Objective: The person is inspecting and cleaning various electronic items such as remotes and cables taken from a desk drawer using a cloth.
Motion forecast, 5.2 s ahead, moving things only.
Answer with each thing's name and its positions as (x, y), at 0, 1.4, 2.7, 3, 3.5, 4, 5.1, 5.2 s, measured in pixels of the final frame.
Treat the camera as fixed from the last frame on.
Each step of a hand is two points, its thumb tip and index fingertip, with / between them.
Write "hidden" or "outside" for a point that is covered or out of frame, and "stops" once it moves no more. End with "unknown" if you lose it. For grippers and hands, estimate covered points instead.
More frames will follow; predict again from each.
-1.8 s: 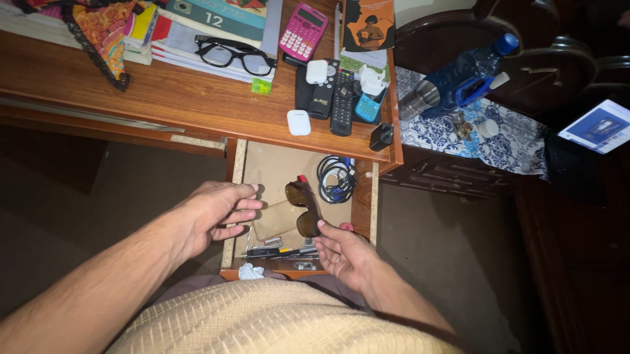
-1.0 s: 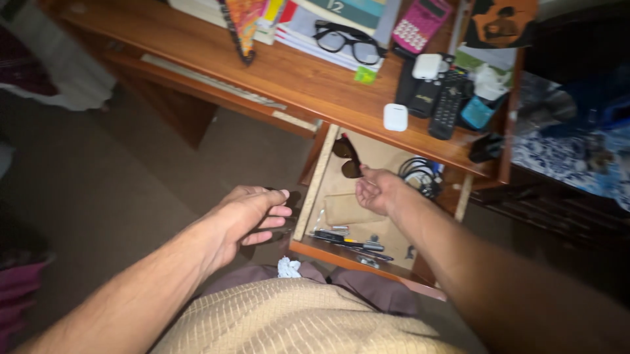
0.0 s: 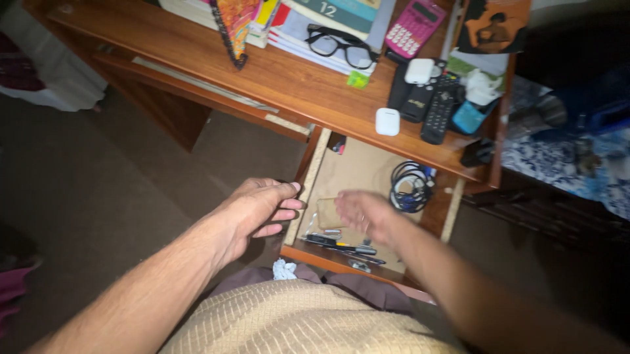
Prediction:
black-framed eyeglasses: (342, 48) (342, 48) outside outside outside outside (342, 140) (346, 169)
colorful patterned cloth: (234, 25) (234, 25) outside outside outside outside outside outside
left hand: (297, 186)/(299, 197) (314, 177)/(309, 189) outside (340, 18)/(353, 28) (346, 22)/(354, 31) (329, 12)/(333, 20) unknown
right hand: (343, 199)/(338, 194) (384, 227)/(377, 223) (359, 86)/(375, 71) (363, 60)/(388, 28) (374, 30)/outside (368, 43)/(383, 1) (349, 223)/(359, 220) (351, 235)/(356, 234)

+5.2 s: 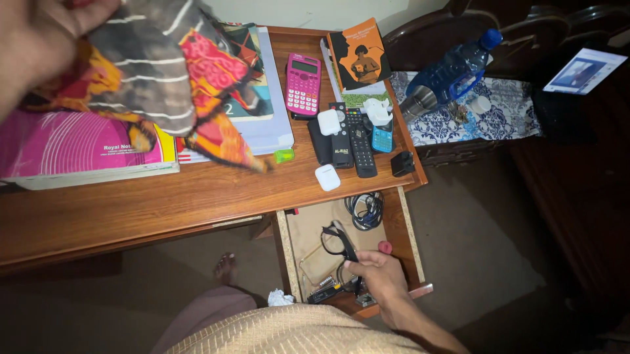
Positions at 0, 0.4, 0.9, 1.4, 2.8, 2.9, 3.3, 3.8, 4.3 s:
black-framed eyeglasses: (343, 256) (340, 236) (320, 203) stops
colorful patterned cloth: (153, 79) (178, 69) (178, 69) (178, 69) (178, 69) (178, 69) (178, 69) (175, 58) (209, 85)
black remote with colored buttons: (360, 144) (360, 144) (360, 144) (360, 144) (360, 133) (333, 139) (297, 161) (306, 151) (273, 109)
left hand: outside (138, 99)/(146, 105) (206, 201)/(213, 215) (261, 194)/(262, 212) (315, 158)/(317, 170) (312, 141)/(315, 156) (296, 137)/(300, 155) (184, 99)/(182, 110) (273, 144)/(281, 128)
right hand: (346, 264)/(347, 258) (348, 240)/(351, 235) (330, 200)/(331, 200) (361, 203)/(361, 202) (377, 170)/(353, 170) (363, 177)/(339, 178) (315, 185)/(306, 177) (316, 189)/(322, 161) (285, 152)/(301, 117)

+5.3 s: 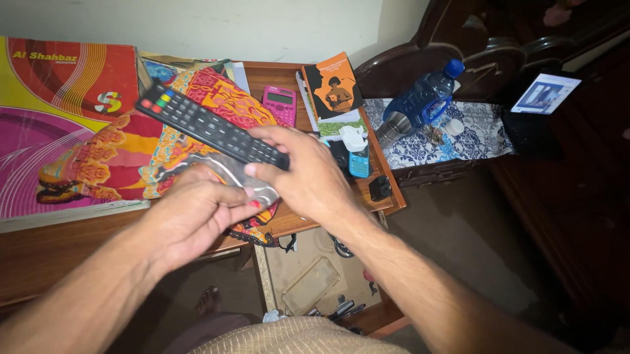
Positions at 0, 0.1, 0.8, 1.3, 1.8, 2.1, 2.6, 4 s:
colorful patterned cloth: (177, 152) (174, 151) (182, 138) (172, 135) (172, 141) (176, 142) (172, 135) (171, 139)
black remote with colored buttons: (214, 128) (225, 133) (268, 155) (256, 168) (242, 151) (255, 156) (257, 173) (257, 159)
left hand: (249, 194)/(256, 172) (245, 191)/(254, 168) (212, 167)/(220, 138) (203, 170)/(214, 142) (226, 185)/(238, 176) (208, 185)/(219, 159) (207, 140)/(215, 146) (210, 152)/(218, 142)
right hand: (251, 173)/(254, 133) (256, 175)/(258, 136) (290, 190)/(290, 153) (280, 203)/(278, 163) (271, 194)/(276, 164) (274, 193)/(284, 169) (269, 207)/(278, 176) (287, 155)/(268, 175)

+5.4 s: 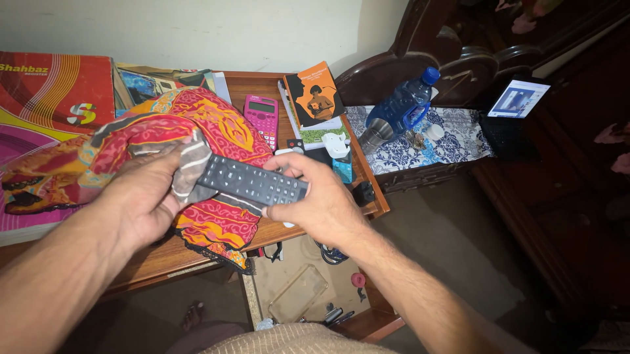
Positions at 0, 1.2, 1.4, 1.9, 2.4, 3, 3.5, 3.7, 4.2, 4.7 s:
colorful patterned cloth: (167, 143) (161, 147) (164, 153) (160, 158) (158, 160) (174, 163) (186, 161) (189, 166) (179, 144) (180, 148)
black remote with colored buttons: (241, 180) (232, 162) (223, 146) (204, 97) (223, 109) (257, 120) (281, 127) (301, 120) (244, 170) (251, 167)
left hand: (187, 144)/(198, 144) (206, 153)/(218, 147) (216, 163)/(232, 158) (228, 167)/(239, 163) (239, 180)/(243, 173) (227, 161)/(238, 168) (242, 187)/(254, 177) (227, 177)/(239, 174) (212, 123)/(214, 122) (181, 110)/(199, 119)
right hand: (267, 217)/(267, 174) (250, 178)/(240, 175) (245, 172)/(245, 154) (238, 136)/(224, 132) (232, 138)/(231, 151) (256, 138)/(252, 146) (288, 127)/(277, 137) (306, 123)/(290, 130) (247, 157)/(240, 166) (269, 151)/(248, 180)

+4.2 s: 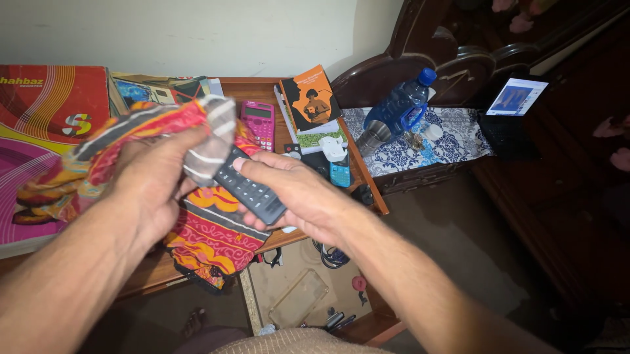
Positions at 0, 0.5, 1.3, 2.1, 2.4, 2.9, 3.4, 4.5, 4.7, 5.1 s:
colorful patterned cloth: (172, 152) (173, 156) (180, 162) (181, 161) (180, 161) (172, 157) (176, 156) (178, 162) (178, 167) (173, 162)
black remote with colored buttons: (236, 177) (243, 174) (243, 187) (259, 178) (259, 174) (254, 182) (257, 176) (244, 200) (244, 193) (253, 171)
left hand: (204, 130)/(207, 130) (173, 119)/(191, 127) (186, 125)/(198, 131) (193, 141)/(204, 134) (191, 134)/(203, 127) (189, 134)/(200, 130) (193, 143)/(198, 137) (200, 148)/(202, 145) (184, 143)/(191, 148) (178, 140)/(187, 142)
right hand: (239, 164)/(233, 174) (260, 158)/(241, 187) (253, 168)/(244, 193) (281, 158)/(258, 180) (280, 159)/(254, 180) (271, 149)/(239, 193) (269, 153)/(241, 187) (239, 222)/(235, 208) (243, 217)/(237, 201) (258, 183)/(252, 143)

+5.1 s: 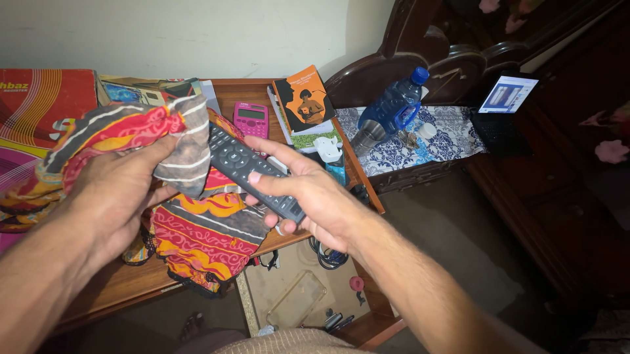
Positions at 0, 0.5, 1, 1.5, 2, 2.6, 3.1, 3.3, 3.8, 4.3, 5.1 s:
colorful patterned cloth: (167, 162) (171, 164) (170, 166) (171, 165) (172, 165) (172, 165) (176, 169) (176, 169) (171, 168) (172, 168) (139, 160)
black remote with colored buttons: (248, 170) (257, 168) (258, 168) (262, 170) (263, 171) (263, 167) (257, 193) (254, 196) (250, 196) (251, 192) (307, 228)
left hand: (172, 140)/(181, 142) (174, 138)/(187, 142) (173, 140)/(183, 143) (176, 138)/(187, 145) (177, 137)/(190, 145) (176, 140)/(189, 148) (194, 163)/(195, 160) (194, 163)/(194, 161) (179, 148)/(188, 159) (185, 155)/(191, 157) (82, 82)/(101, 89)
right hand: (253, 182)/(247, 143) (263, 176)/(252, 146) (266, 173)/(256, 146) (271, 175)/(258, 150) (273, 176)/(259, 150) (275, 177)/(260, 151) (261, 199)/(243, 168) (259, 211)/(242, 173) (258, 215)/(240, 173) (257, 214)/(241, 167) (322, 241)/(308, 227)

